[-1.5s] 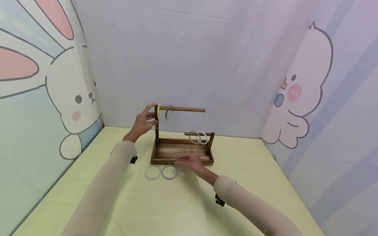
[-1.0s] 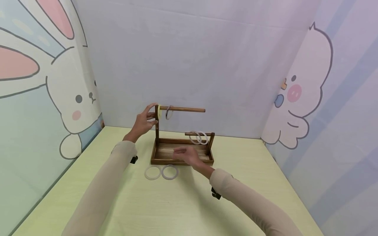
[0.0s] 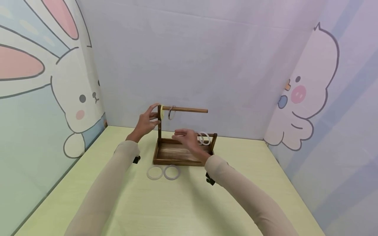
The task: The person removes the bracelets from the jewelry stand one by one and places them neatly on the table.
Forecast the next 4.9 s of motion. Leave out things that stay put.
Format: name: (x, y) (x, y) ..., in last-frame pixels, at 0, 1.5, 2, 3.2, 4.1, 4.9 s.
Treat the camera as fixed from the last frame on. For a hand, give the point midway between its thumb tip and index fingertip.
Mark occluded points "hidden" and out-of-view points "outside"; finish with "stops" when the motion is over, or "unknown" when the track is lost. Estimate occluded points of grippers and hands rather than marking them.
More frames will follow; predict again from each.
gray-brown marbled bracelet: (172, 113) (172, 113) (171, 113) (173, 113) (176, 113) (184, 114)
right hand: (172, 135) (171, 118) (169, 116) (169, 115) (179, 115) (188, 115)

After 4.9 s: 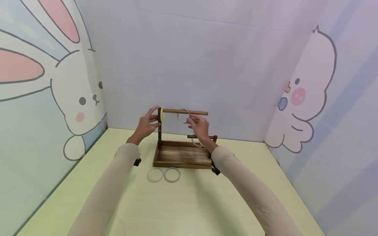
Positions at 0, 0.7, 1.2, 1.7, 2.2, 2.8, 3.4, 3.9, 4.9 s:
gray-brown marbled bracelet: (184, 116) (191, 117) (195, 117) (199, 118) (203, 118) (208, 119) (209, 123) (204, 129) (195, 149)
right hand: (187, 117) (195, 118) (199, 118) (204, 118) (207, 118) (214, 119) (216, 124) (211, 129) (203, 149)

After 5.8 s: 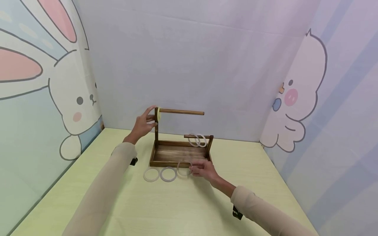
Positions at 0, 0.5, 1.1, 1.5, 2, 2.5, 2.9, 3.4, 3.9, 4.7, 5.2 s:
right hand: (191, 169) (191, 172) (191, 172) (192, 173) (193, 173) (193, 174) (193, 175) (193, 174) (192, 170) (185, 158) (178, 153)

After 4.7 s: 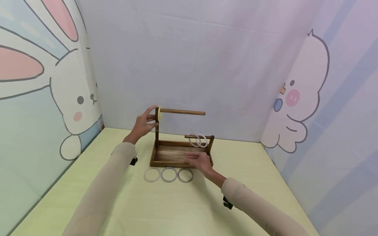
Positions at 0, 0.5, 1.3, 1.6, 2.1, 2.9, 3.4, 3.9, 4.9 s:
right hand: (185, 159) (179, 153) (170, 143) (168, 139) (166, 131) (160, 122) (157, 118) (157, 116) (164, 115)

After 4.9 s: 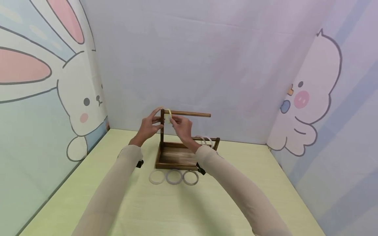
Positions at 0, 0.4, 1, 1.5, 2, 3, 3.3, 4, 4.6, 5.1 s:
yellow bracelet: (169, 117) (172, 117) (179, 118) (186, 119) (193, 120) (205, 120) (207, 121) (213, 123) (212, 129) (210, 137)
right hand: (169, 117) (175, 117) (183, 119) (190, 119) (198, 120) (210, 121) (213, 122) (219, 124) (219, 129) (219, 137)

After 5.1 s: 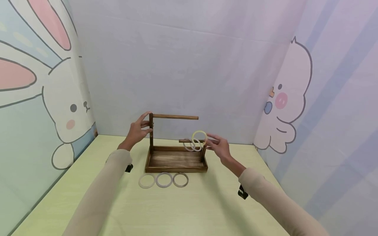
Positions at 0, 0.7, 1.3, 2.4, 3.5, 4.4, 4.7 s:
yellow bracelet: (199, 138) (198, 152) (199, 163) (196, 177) stops
right hand: (207, 138) (207, 152) (206, 164) (204, 177) stops

